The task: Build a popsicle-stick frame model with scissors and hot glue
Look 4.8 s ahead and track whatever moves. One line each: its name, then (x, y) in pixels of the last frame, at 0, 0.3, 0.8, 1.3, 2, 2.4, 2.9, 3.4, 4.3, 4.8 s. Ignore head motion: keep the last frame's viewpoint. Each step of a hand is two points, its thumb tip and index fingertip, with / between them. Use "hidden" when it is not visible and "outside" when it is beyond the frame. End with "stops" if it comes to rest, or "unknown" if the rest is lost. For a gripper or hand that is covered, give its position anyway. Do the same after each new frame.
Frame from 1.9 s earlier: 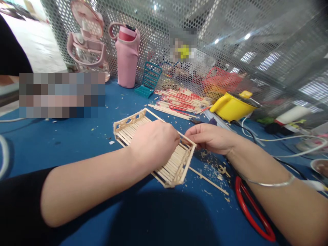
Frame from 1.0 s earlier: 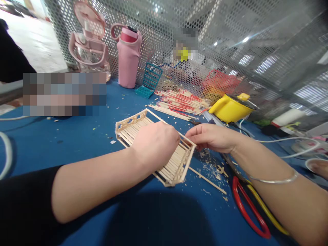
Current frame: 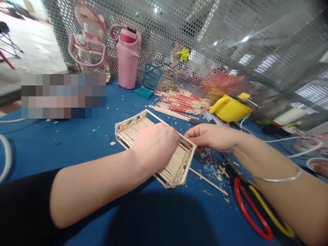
wooden stick frame model: (156, 149) (156, 149) (156, 149) (156, 149) (156, 149) (156, 149) (155, 148) (157, 147) (175, 197) (159, 173)
blue hot glue gun: hidden hidden hidden hidden hidden hidden hidden (245, 142) (234, 128) (264, 155)
left hand: (176, 140)/(169, 148) (177, 139)/(169, 145) (177, 139)/(169, 146) (179, 138)/(171, 147) (177, 139)/(171, 147) (177, 139)/(171, 147) (172, 138)/(168, 146) (133, 126)/(112, 104) outside/(75, 175) (195, 149)/(200, 116)
right hand: (184, 147)/(188, 150) (184, 147)/(188, 149) (183, 147)/(188, 149) (184, 145)/(189, 149) (185, 146)/(188, 149) (184, 142)/(190, 149) (188, 134)/(193, 145) (253, 216)/(244, 218) (227, 132)/(228, 126) unknown

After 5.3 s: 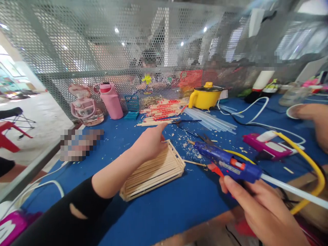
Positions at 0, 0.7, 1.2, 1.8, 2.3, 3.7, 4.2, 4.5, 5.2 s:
wooden stick frame model: (153, 171) (152, 172) (152, 171) (154, 173) (153, 173) (161, 175) (160, 189) (158, 186) (159, 186)
blue hot glue gun: (228, 163) (205, 135) (197, 118) (194, 148) (195, 150) (176, 162) (162, 161) (165, 159) (165, 159)
left hand: (166, 144)/(168, 124) (161, 149)/(160, 128) (162, 150)/(162, 127) (163, 142)/(170, 129) (163, 142)/(170, 130) (152, 153)/(149, 139) (145, 154)/(144, 149) (148, 156)/(147, 155) (149, 158)/(146, 159)
right hand: (222, 182)/(215, 186) (208, 142)/(204, 129) (197, 124)/(196, 114) (200, 157)/(197, 141) (202, 160)/(197, 144) (201, 173)/(186, 152) (181, 166)/(165, 159) (180, 164)/(164, 158) (178, 164)/(163, 156)

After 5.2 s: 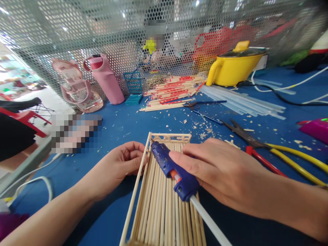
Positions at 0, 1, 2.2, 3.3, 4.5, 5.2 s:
wooden stick frame model: (165, 195) (165, 195) (166, 195) (167, 195) (125, 190) (138, 178)
blue hot glue gun: (174, 171) (177, 168) (189, 144) (187, 141) (205, 107) (218, 110)
short wooden stick piece: hidden hidden hidden hidden (172, 144) (167, 134)
left hand: (151, 156)/(148, 156) (152, 158)/(154, 158) (154, 169)/(154, 164) (154, 171)/(154, 165) (138, 160)/(148, 161) (143, 134)/(148, 137)
right hand: (195, 169)/(172, 157) (199, 170)/(175, 155) (197, 158)/(181, 147) (197, 152)/(211, 170) (213, 112)/(206, 99) (172, 139)/(170, 141)

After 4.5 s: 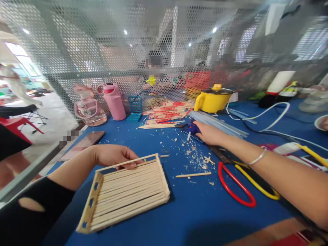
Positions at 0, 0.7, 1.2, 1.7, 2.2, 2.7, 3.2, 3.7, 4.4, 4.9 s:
wooden stick frame model: (127, 191) (136, 183) (133, 185) (134, 185) (134, 185) (158, 179) (153, 179) (161, 165) stops
blue hot glue gun: (192, 128) (199, 131) stops
short wooden stick piece: (165, 156) (161, 148) (159, 143) (150, 147) (152, 144) (140, 175) (114, 244) outside (142, 220) (138, 199)
left hand: (139, 167)/(145, 170) (144, 148)/(147, 150) (140, 172)/(149, 148) (149, 149)/(149, 150) (150, 148)/(149, 149) (144, 171)/(141, 171) (111, 235)/(106, 235) outside (134, 218)/(140, 210) (131, 203)/(138, 191)
right hand: (198, 132)/(193, 122) (165, 153)/(164, 155) (161, 145)/(164, 146) (153, 145)/(155, 146) (164, 187)/(171, 169) (170, 152)/(168, 158) (130, 149)/(125, 140) (187, 179)/(177, 169) (149, 223)/(151, 224) (144, 199)/(147, 200)

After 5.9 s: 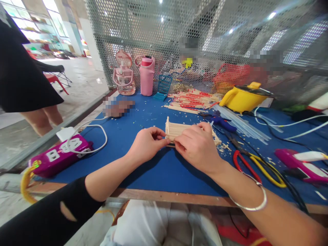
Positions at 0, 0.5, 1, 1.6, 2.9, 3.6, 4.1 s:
left hand: (171, 140)/(166, 139) (170, 139)/(168, 141) (171, 139)/(168, 142) (171, 139)/(168, 141) (178, 141)/(192, 111) (180, 139)/(188, 110) (178, 138)/(187, 114)
right hand: (177, 138)/(180, 145) (180, 141)/(178, 144) (184, 143)/(175, 119) (174, 139)/(165, 121) (191, 143)/(186, 135) (186, 140)/(183, 139) (187, 140)/(182, 137)

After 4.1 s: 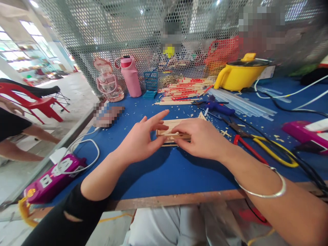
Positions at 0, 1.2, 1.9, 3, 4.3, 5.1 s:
left hand: (165, 138)/(169, 111) (159, 144)/(155, 143) (136, 121)/(138, 124) (167, 134)/(172, 118) (161, 134)/(167, 113) (155, 137)/(148, 110)
right hand: (177, 137)/(172, 135) (167, 143)/(162, 141) (208, 107)/(201, 108) (207, 167)/(200, 160) (172, 151)/(166, 132) (173, 151)/(166, 133)

